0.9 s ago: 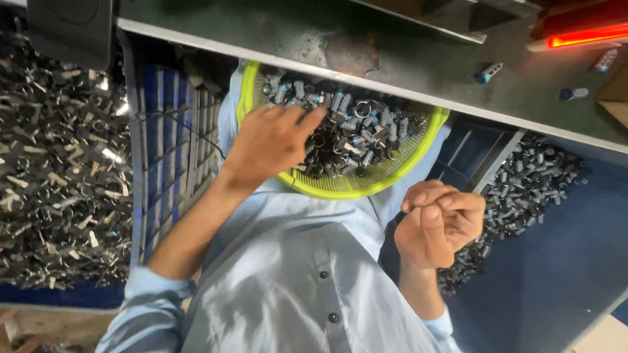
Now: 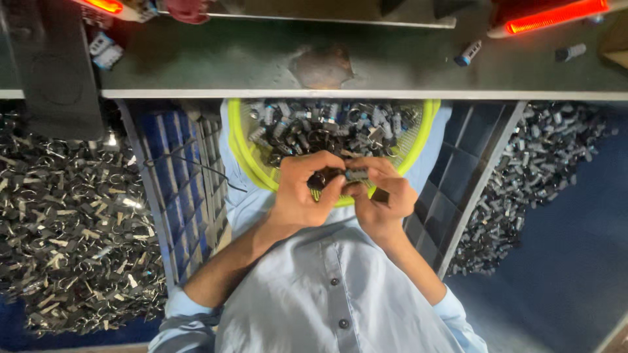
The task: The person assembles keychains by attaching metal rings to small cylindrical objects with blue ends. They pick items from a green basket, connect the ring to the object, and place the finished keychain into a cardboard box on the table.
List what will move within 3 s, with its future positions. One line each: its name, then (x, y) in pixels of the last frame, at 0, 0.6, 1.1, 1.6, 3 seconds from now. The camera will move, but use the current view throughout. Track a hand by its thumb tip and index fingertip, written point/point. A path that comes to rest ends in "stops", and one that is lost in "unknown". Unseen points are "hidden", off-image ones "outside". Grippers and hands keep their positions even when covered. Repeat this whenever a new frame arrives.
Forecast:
grey cylinder with blue end: (355, 175) (399, 65) outside hidden hidden
black keychain clip with metal ring: (322, 178) (318, 150) (272, 141) (309, 158) (295, 165)
grey cylinder with blue end: hidden hidden hidden (347, 157) (329, 170)
left hand: (343, 179)/(341, 173) (323, 169)/(315, 160) (296, 157)/(289, 140) (328, 165)/(321, 156) (310, 165)/(315, 165)
right hand: (356, 174)/(377, 175) (401, 62)/(442, 59) outside (360, 152)/(371, 144) (333, 169)/(349, 165)

